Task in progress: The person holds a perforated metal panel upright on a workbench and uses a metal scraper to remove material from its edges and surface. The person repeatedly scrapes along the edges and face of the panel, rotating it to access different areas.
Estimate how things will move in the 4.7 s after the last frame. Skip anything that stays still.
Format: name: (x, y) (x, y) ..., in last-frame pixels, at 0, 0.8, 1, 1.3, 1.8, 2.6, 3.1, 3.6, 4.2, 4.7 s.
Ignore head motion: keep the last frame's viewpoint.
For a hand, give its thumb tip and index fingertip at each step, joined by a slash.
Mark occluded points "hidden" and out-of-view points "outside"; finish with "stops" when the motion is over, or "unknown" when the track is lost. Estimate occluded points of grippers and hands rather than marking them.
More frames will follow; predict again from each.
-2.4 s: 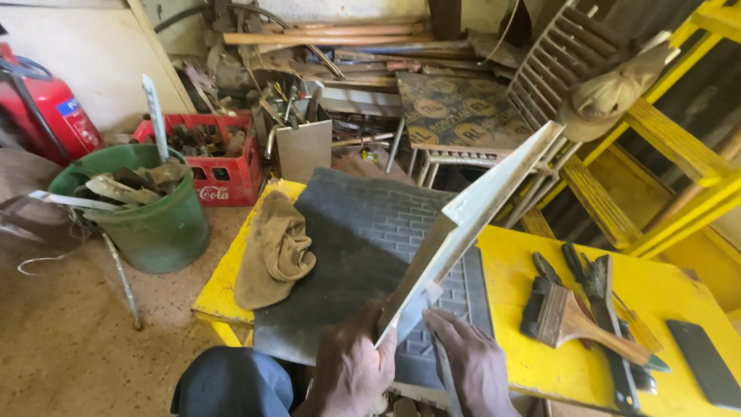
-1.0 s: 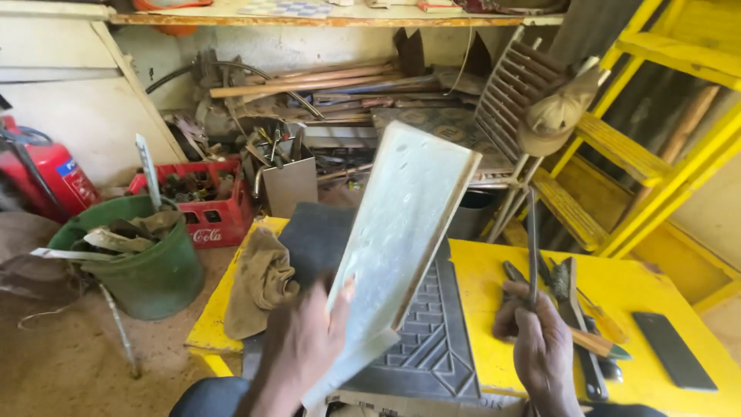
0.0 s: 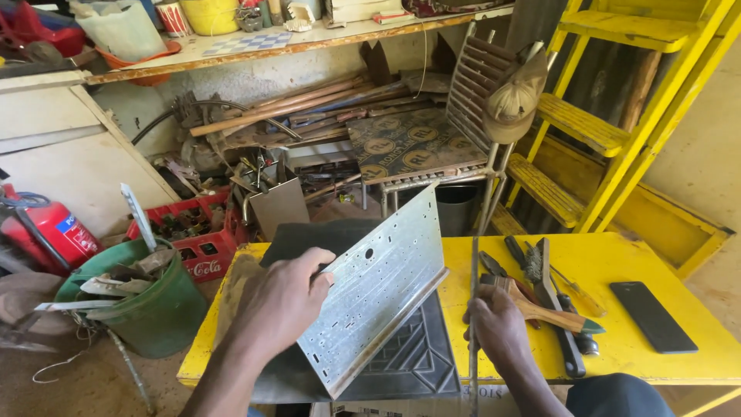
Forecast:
perforated metal panel: (376, 290) (389, 279) (394, 282) (392, 287) (395, 288) (396, 290) (392, 292) (393, 286) (401, 286) (405, 286)
long thin metal scraper: (474, 319) (433, 337) (404, 363) (423, 346) (409, 364) (422, 359) (408, 371) (382, 416) (372, 411) (376, 408)
left hand: (326, 275)/(329, 261) (343, 320)/(347, 306) (343, 312)/(349, 295) (338, 317)/(343, 301) (342, 315)/(347, 300) (337, 309)/(346, 295) (346, 311)/(349, 297) (344, 303)/(350, 290) (352, 307)/(357, 293) (353, 307)/(360, 290)
right hand: (474, 301)/(470, 297) (434, 304)/(443, 286) (406, 332)/(420, 308) (428, 315)/(433, 295) (409, 340)/(424, 312) (430, 325)/(433, 296) (408, 332)/(418, 313) (379, 413)/(388, 373) (368, 411)/(384, 367) (366, 413)/(369, 356)

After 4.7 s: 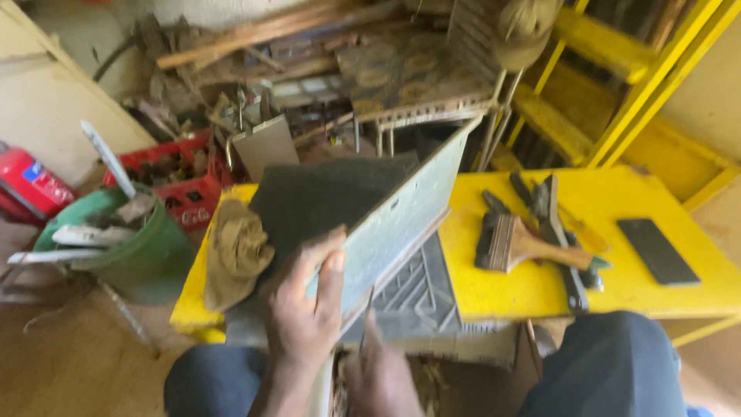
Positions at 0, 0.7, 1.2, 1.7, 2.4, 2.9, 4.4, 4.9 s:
long thin metal scraper: (364, 353) (370, 357) (403, 329) (387, 359) (382, 359) (374, 382) (388, 370) (409, 353)
left hand: (333, 255)/(341, 237) (328, 255)/(334, 240) (320, 252)/(326, 236) (321, 254)/(326, 239) (324, 258)/(329, 243) (318, 251)/(321, 236) stops
right hand: (354, 359)/(357, 303) (362, 367)/(380, 319) (397, 328)/(405, 287) (382, 341)/(376, 313) (380, 340)/(388, 342) (366, 382)/(349, 345) (377, 364)/(366, 333) (402, 346)/(391, 321)

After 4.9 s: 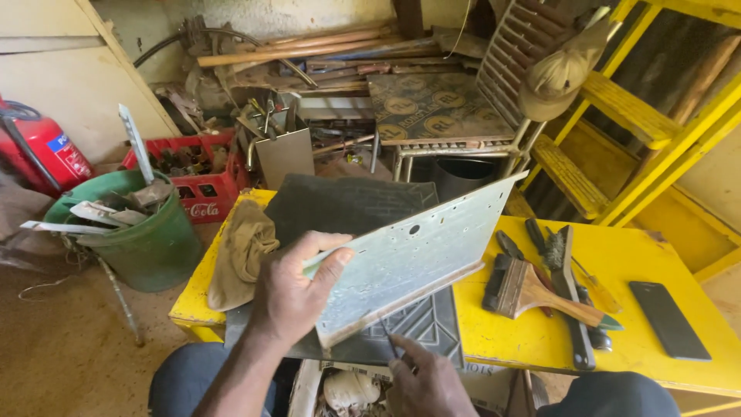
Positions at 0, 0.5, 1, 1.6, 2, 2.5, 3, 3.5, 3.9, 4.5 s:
perforated metal panel: (408, 257) (387, 254) (384, 260) (383, 263) (384, 262) (381, 261) (386, 260) (386, 256) (388, 257) (391, 261)
long thin metal scraper: (405, 368) (453, 326) (556, 322) (592, 331) (578, 337) (532, 352) (533, 337) (506, 331) (468, 332) (463, 338)
left hand: (346, 254)/(346, 241) (345, 237)/(319, 225) (356, 228)/(339, 236) (375, 236)/(330, 231) (373, 234)/(327, 229) (376, 235)/(332, 228) (378, 232)/(334, 226) (382, 230)/(339, 225) (386, 232)/(343, 226) (390, 232)/(348, 227)
right hand: (399, 361)/(391, 335) (444, 321)/(439, 301) (467, 309)/(456, 298) (517, 306)/(500, 303) (500, 305)/(483, 301) (488, 321)/(463, 309) (472, 307)/(458, 306) (446, 313)/(429, 303) (421, 322)/(393, 307) (399, 321)/(383, 306)

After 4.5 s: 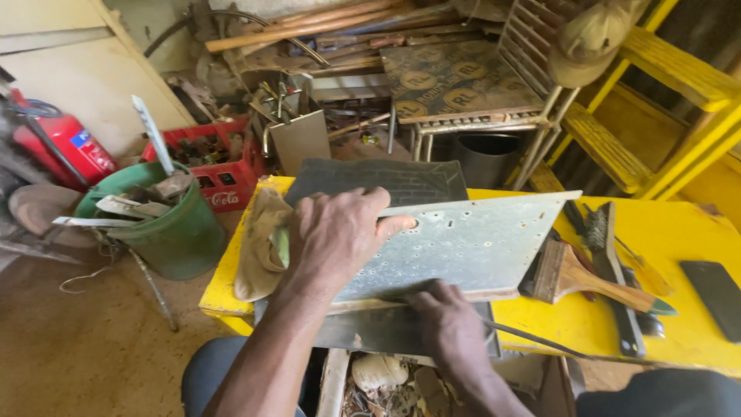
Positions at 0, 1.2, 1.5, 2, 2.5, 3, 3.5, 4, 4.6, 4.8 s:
perforated metal panel: (417, 251) (423, 250) (416, 253) (423, 249) (423, 250) (421, 253) (432, 257) (430, 253) stops
long thin metal scraper: (492, 326) (429, 329) (475, 341) (469, 342) (428, 337) (653, 329) (607, 337) (625, 338) (525, 343) (550, 335)
right hand: (425, 309)/(407, 294) (369, 325)/(354, 305) (410, 312)/(390, 300) (400, 320)/(383, 315) (363, 326)/(352, 325) (559, 290)/(543, 288) (536, 306)/(517, 301) (541, 304)/(528, 301) (468, 335)/(457, 327) (485, 316)/(464, 304)

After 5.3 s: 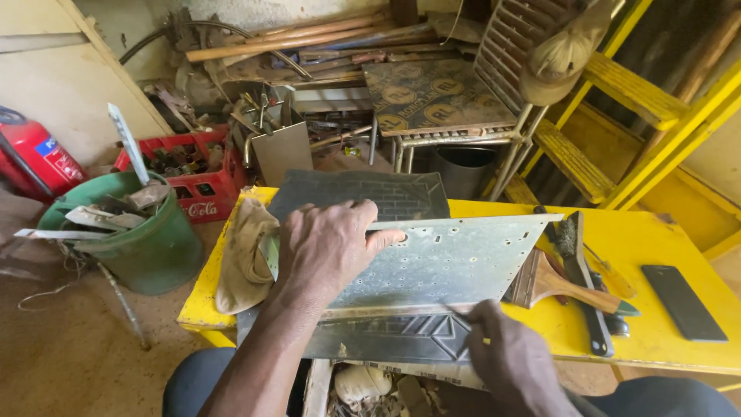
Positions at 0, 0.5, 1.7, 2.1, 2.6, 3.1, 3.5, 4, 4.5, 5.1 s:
perforated metal panel: (408, 266) (396, 275) (384, 270) (380, 276) (384, 275) (386, 286) (379, 278) (376, 285) (371, 278) (376, 275)
long thin metal scraper: (533, 359) (515, 334) (501, 325) (495, 330) (526, 322) (572, 324) (552, 307) (529, 327) (516, 319) (504, 319)
left hand: (404, 236)/(358, 231) (359, 250)/(336, 264) (377, 249)/(346, 266) (382, 260)/(350, 269) (368, 248)/(342, 264) (369, 260)/(338, 269) (365, 257)/(333, 271) (364, 257)/(332, 267) (361, 248)/(337, 264) (356, 242)/(334, 260)
right hand: (476, 325)/(470, 325) (496, 294)/(485, 296) (471, 291)/(464, 287) (468, 296)/(459, 290) (493, 290)/(486, 285) (494, 296)/(481, 290) (476, 298)/(462, 293) (463, 308)/(444, 297) (448, 310)/(431, 298) (428, 308)/(415, 299)

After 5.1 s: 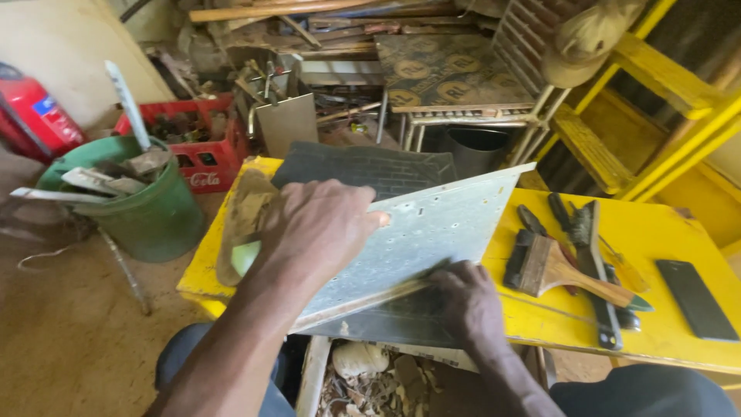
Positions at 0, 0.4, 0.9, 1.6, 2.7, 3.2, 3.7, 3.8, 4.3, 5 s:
perforated metal panel: (394, 247) (393, 245) (398, 241) (404, 239) (401, 242) (409, 242) (413, 244) (416, 243) (410, 250) (399, 244)
long thin metal scraper: (515, 301) (493, 301) (481, 319) (410, 309) (425, 368) (422, 355) (534, 303) (531, 304) (573, 314) (477, 316)
left hand: (374, 211)/(349, 229) (380, 211)/(354, 230) (371, 196)/(360, 229) (384, 206)/(362, 228) (385, 209)/(366, 230) (400, 216)/(374, 228) (394, 216)/(370, 237) (403, 219)/(373, 237) (395, 226)/(359, 232) (388, 222)/(353, 232)
right hand: (437, 285)/(425, 276) (429, 301)/(397, 287) (432, 301)/(408, 287) (329, 331)/(300, 319) (373, 322)/(349, 305) (391, 323)/(364, 299) (511, 288)/(508, 270) (505, 285)/(499, 276) (507, 288)/(500, 281) (457, 306)/(431, 285)

